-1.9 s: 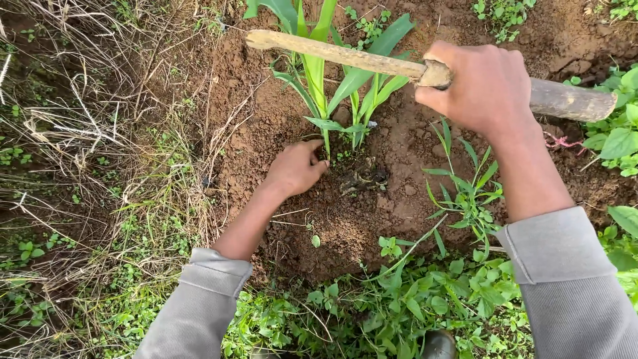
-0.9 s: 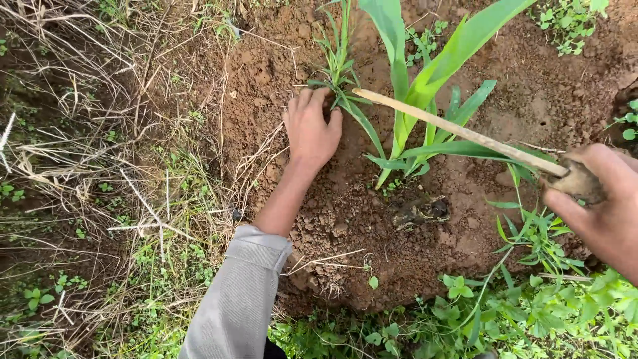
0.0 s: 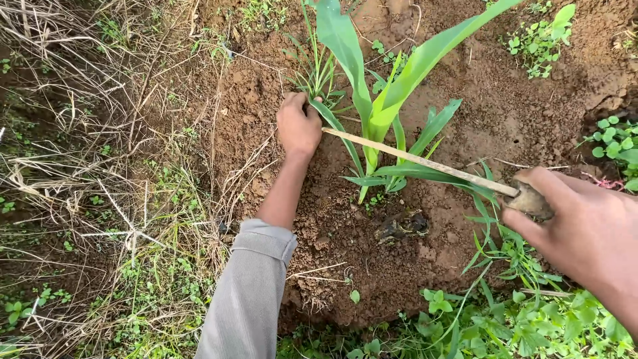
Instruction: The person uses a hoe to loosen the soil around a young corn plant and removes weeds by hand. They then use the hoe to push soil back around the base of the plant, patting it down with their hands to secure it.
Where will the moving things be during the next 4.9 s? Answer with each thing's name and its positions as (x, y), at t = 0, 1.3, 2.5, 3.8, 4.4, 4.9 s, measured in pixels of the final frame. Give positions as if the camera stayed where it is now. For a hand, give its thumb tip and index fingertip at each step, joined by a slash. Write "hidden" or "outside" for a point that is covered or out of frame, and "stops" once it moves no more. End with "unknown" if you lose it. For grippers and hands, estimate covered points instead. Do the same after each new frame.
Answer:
hooked machete with wooden handle: (518, 194) (490, 188) (494, 187) (502, 167) (610, 151) outside
narrow-bladed grass tuft: (317, 82) (324, 80) (319, 82) (233, 183) hidden hidden
left hand: (307, 115)/(316, 107) (324, 95)/(319, 87) (310, 102)/(319, 101) (250, 187)/(247, 171) outside/(365, 356) (460, 290)/(494, 286)
right hand: (502, 207)/(521, 184) (479, 207)/(497, 174) (478, 209)/(497, 172) (486, 177)/(509, 169) (583, 162)/(602, 148) (629, 154)/outside

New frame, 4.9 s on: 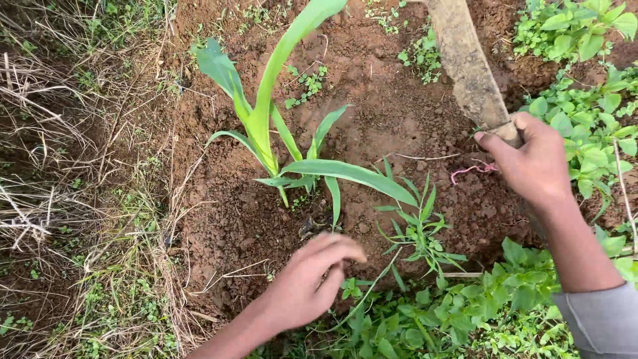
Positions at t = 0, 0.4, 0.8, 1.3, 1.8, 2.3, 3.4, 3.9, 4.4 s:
hooked machete with wooden handle: (500, 128) (495, 116) (514, 116) (510, 114) (509, 122) (508, 123) (510, 118) stops
small round-leaved weed sprig: (310, 85) (310, 85) (310, 85) (313, 88) (323, 88) (392, 60) hidden hidden hidden
broad-leaved weed clump: (426, 55) (426, 55) (426, 55) (426, 55) (426, 55) (426, 55) (423, 62) (420, 68) (416, 73)
left hand: (337, 269)/(366, 262) (359, 119)/(365, 123) (313, 98)/(289, 87) (309, 106)/(304, 97) (320, 103)/(327, 99) (398, 69)/(394, 74) (407, 81)/(412, 71) (404, 87)/(413, 89) (410, 73)/(416, 87)
right hand: (480, 139)/(502, 148) (480, 118)/(493, 129) (505, 120)/(505, 132) (503, 119)/(502, 131) (503, 125)/(502, 140) (499, 127)/(500, 143) (502, 124)/(506, 140) (506, 118)/(511, 133) (505, 118)/(507, 136)

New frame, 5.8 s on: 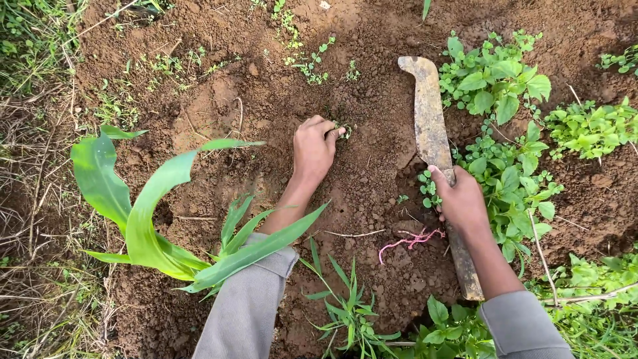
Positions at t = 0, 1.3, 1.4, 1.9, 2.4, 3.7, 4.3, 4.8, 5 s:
hooked machete with wooden handle: (442, 172) (443, 173) (443, 173) (442, 173) (443, 175) (372, 198) (387, 249) (411, 212) (384, 207)
left hand: (340, 130)/(338, 132) (356, 241)/(360, 240) (347, 173)/(348, 163) (347, 138)/(347, 140) (312, 272)/(309, 258) (119, 224)/(166, 190) (150, 216)/(182, 189) (173, 220)/(192, 193) (176, 225)/(194, 197)
right hand: (433, 178)/(439, 193) (436, 179)/(439, 193) (434, 178)/(436, 192) (434, 175)/(436, 190) (432, 175)/(457, 167) (359, 210)/(376, 212) (375, 269)/(397, 260) (404, 221)/(419, 222) (372, 220)/(391, 224)

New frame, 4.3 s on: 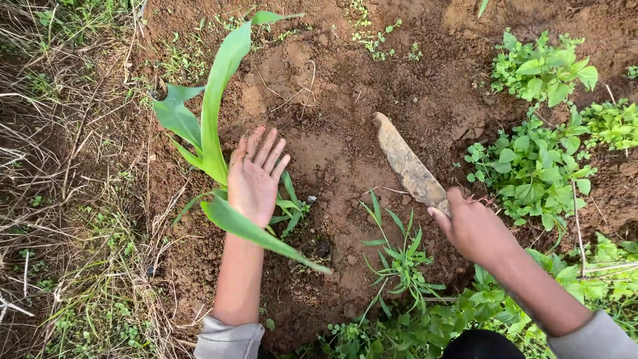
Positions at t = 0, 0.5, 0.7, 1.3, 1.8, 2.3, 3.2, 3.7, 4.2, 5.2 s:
hooked machete with wooden handle: (442, 204) (464, 176) (437, 170) (450, 234) (425, 154) (426, 201) (423, 172) (449, 220) (440, 157) (442, 155)
left hand: (241, 142)/(263, 127) (257, 150)/(271, 132) (262, 154)/(272, 136) (270, 156)/(277, 140) (269, 158)/(278, 143) (279, 156)/(284, 142) (337, 172)/(331, 152) (304, 173)/(302, 164) (355, 127)/(323, 100) (329, 212)/(332, 202)
right hand: (430, 220)/(448, 216) (457, 182)/(468, 186) (426, 180)/(440, 187) (445, 250)/(460, 245) (413, 163)/(426, 167) (418, 212)/(429, 209) (415, 183)/(429, 181) (440, 239)/(453, 229) (427, 168)/(439, 166) (429, 157)/(443, 164)

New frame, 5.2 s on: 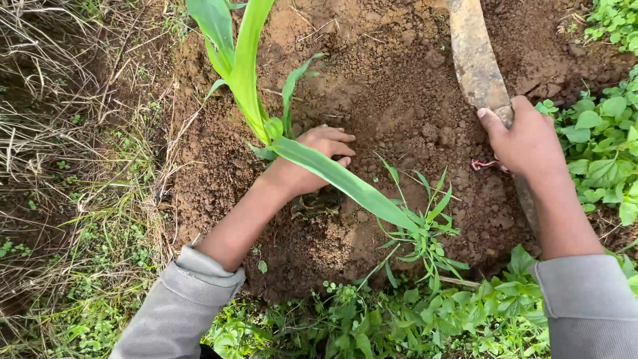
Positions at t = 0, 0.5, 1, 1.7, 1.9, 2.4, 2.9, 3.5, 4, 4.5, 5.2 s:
hooked machete with wooden handle: (499, 113) (503, 114) (503, 115) (532, 109) (549, 108) (504, 169) (473, 171) (486, 137) (467, 180) (465, 164) (474, 145)
left hand: (348, 162)/(353, 153) (354, 199)/(344, 195) (449, 206)/(471, 173) (383, 149)/(389, 115) (384, 149)/(390, 115) (393, 134)/(384, 85) (390, 104)/(359, 71) (382, 108)/(357, 78) (362, 86)/(338, 70) (343, 68)/(324, 57) (401, 164)/(394, 147)
right hand: (482, 113)/(499, 125) (484, 113)/(500, 125) (482, 113)/(501, 119) (509, 121)/(534, 121) (523, 122)/(552, 126) (494, 184)/(505, 192) (465, 186)/(481, 183) (465, 149)/(482, 154) (450, 197)/(469, 196) (453, 178)/(468, 175) (450, 155)/(471, 153)

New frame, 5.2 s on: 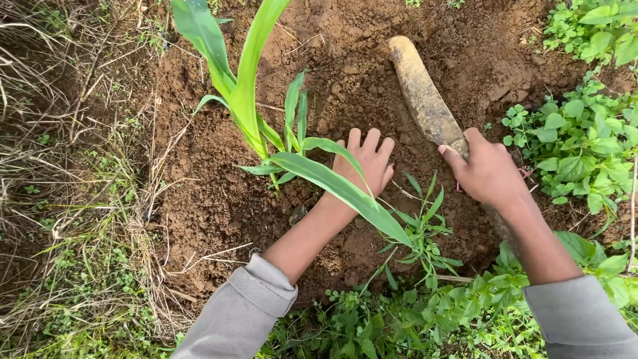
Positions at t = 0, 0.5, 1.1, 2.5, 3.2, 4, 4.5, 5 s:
hooked machete with wooden handle: (458, 148) (460, 144) (461, 141) (458, 140) (457, 129) (427, 124) (441, 156) (439, 180)
left hand: (392, 169)/(384, 153) (324, 195)/(337, 173) (269, 188)/(268, 172) (350, 174)/(340, 180) (347, 144)/(341, 116) (372, 160)/(344, 112) (374, 146)/(327, 98) (319, 121)/(284, 98)
right hand: (437, 158)/(456, 155) (441, 148)/(461, 158) (441, 141)/(470, 123) (442, 141)/(461, 146) (442, 134)/(458, 146) (416, 131)/(430, 140) (428, 168)/(446, 169) (432, 186)/(451, 187)

